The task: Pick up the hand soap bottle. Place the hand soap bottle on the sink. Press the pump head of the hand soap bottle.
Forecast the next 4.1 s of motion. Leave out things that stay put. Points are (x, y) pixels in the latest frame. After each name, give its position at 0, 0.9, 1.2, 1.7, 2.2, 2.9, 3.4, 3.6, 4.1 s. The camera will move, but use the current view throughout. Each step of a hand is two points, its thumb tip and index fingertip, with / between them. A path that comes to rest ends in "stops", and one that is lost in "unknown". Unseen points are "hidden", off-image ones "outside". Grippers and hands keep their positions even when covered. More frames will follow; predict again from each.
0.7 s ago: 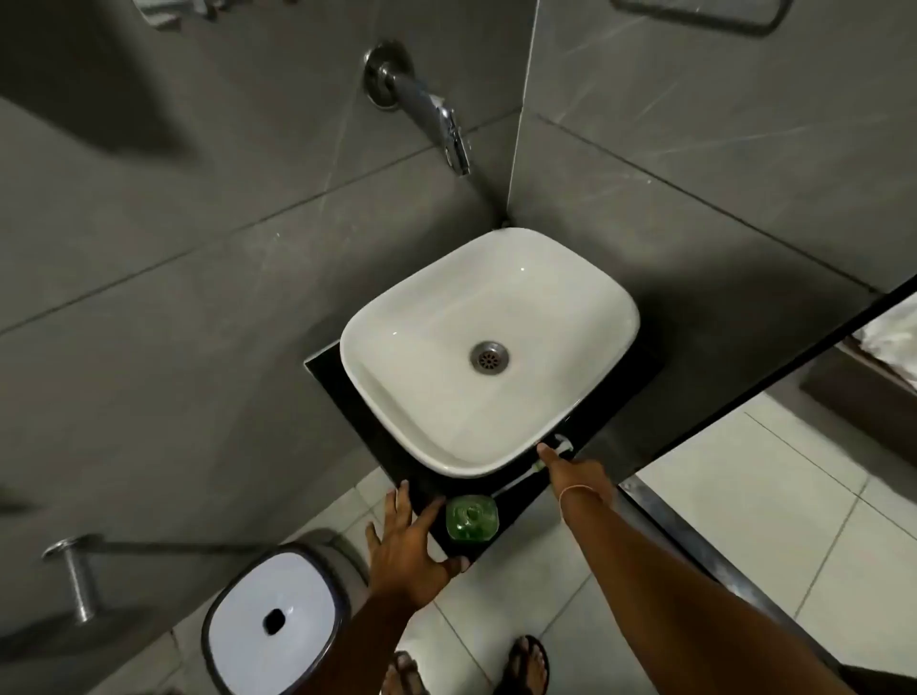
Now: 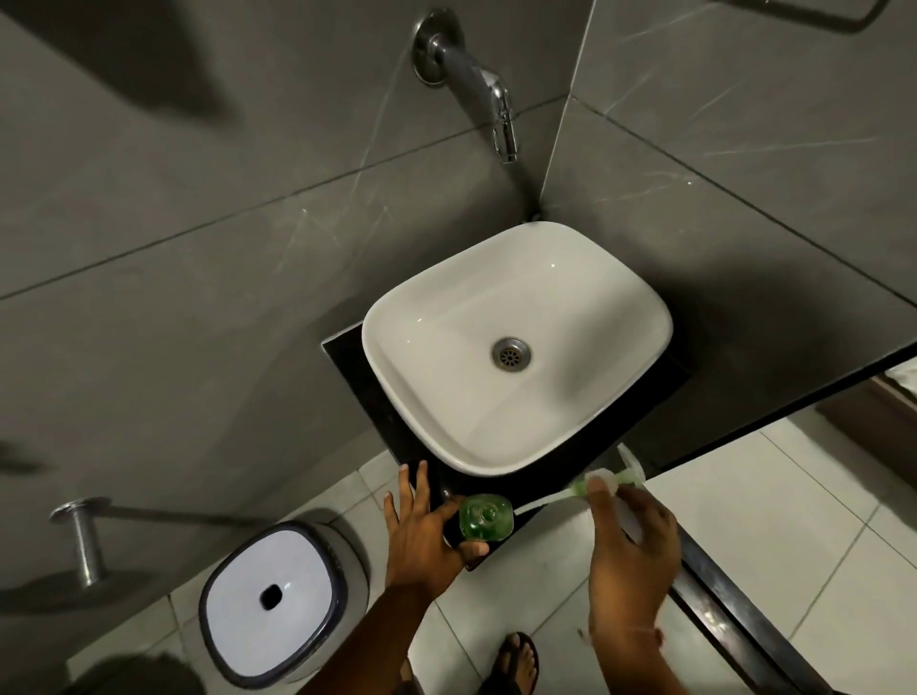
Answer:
white soap pump head with tube: (598, 483) (489, 510) (489, 507) (492, 507) (494, 514) (492, 513) stops
right hand: (598, 482)/(607, 483) (478, 525)/(501, 498) (481, 524)/(498, 504) (474, 524)/(494, 501) (458, 519)/(491, 503) (473, 528)/(491, 503) (465, 520)/(496, 512) (468, 523)/(491, 496) (470, 523)/(495, 508)

